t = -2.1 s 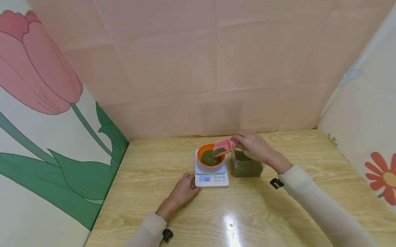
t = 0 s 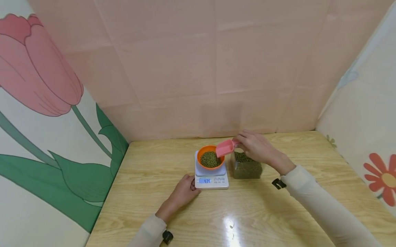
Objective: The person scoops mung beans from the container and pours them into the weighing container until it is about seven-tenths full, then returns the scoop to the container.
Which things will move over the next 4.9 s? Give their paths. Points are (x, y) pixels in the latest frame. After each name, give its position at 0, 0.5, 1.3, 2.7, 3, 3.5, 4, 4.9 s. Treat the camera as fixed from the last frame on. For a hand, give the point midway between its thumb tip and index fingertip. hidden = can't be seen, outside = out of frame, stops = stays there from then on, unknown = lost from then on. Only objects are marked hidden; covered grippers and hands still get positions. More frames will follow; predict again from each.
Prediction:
pink plastic scoop: (226, 148) (230, 146) (238, 143) (253, 143) (255, 145) (256, 148) (255, 151) (253, 153)
right hand: (242, 144) (245, 143) (255, 140) (268, 139) (270, 142) (270, 144) (268, 146) (265, 150)

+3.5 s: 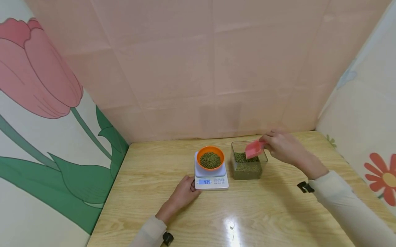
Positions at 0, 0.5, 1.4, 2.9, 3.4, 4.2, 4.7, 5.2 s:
pink plastic scoop: (255, 148) (255, 151) (252, 153) (247, 155) stops
right hand: (269, 145) (268, 146) (264, 150) (259, 155) (254, 156) stops

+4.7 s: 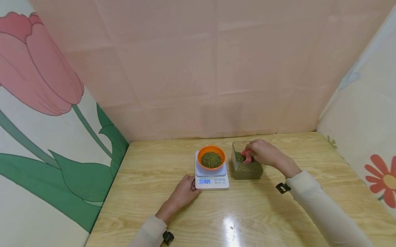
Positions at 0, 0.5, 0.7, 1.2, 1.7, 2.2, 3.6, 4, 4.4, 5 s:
pink plastic scoop: (246, 156) (246, 155) (245, 154) (244, 153) (245, 152) (245, 151) (248, 148) (249, 147) stops
right hand: (255, 155) (255, 154) (256, 154) (255, 149) (258, 148) (259, 148) (266, 145) stops

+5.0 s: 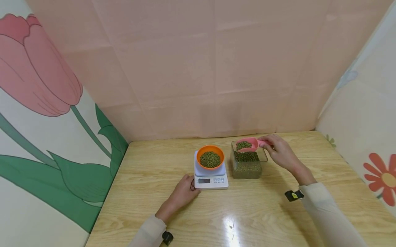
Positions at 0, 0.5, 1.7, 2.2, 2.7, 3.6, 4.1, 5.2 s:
pink plastic scoop: (249, 144) (247, 142) (231, 144) (228, 146) stops
right hand: (267, 143) (265, 141) (248, 143) (244, 144) (242, 145) stops

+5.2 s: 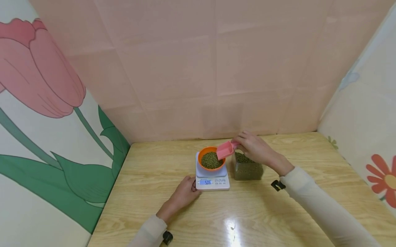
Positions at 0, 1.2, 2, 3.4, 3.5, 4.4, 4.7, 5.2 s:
pink plastic scoop: (226, 150) (233, 145) (244, 143) (256, 145) (256, 146) (254, 152) stops
right hand: (240, 146) (250, 142) (260, 140) (271, 142) (271, 143) (267, 149) (266, 149) (264, 152)

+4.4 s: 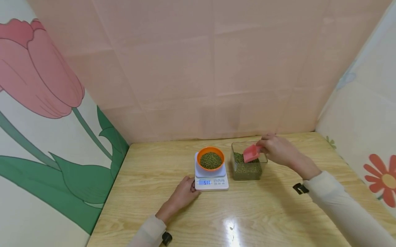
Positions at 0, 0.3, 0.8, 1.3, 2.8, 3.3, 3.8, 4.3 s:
pink plastic scoop: (252, 152) (252, 153) (251, 154) (248, 155) (244, 156) stops
right hand: (266, 149) (265, 149) (263, 151) (260, 152) (255, 156) (253, 156) stops

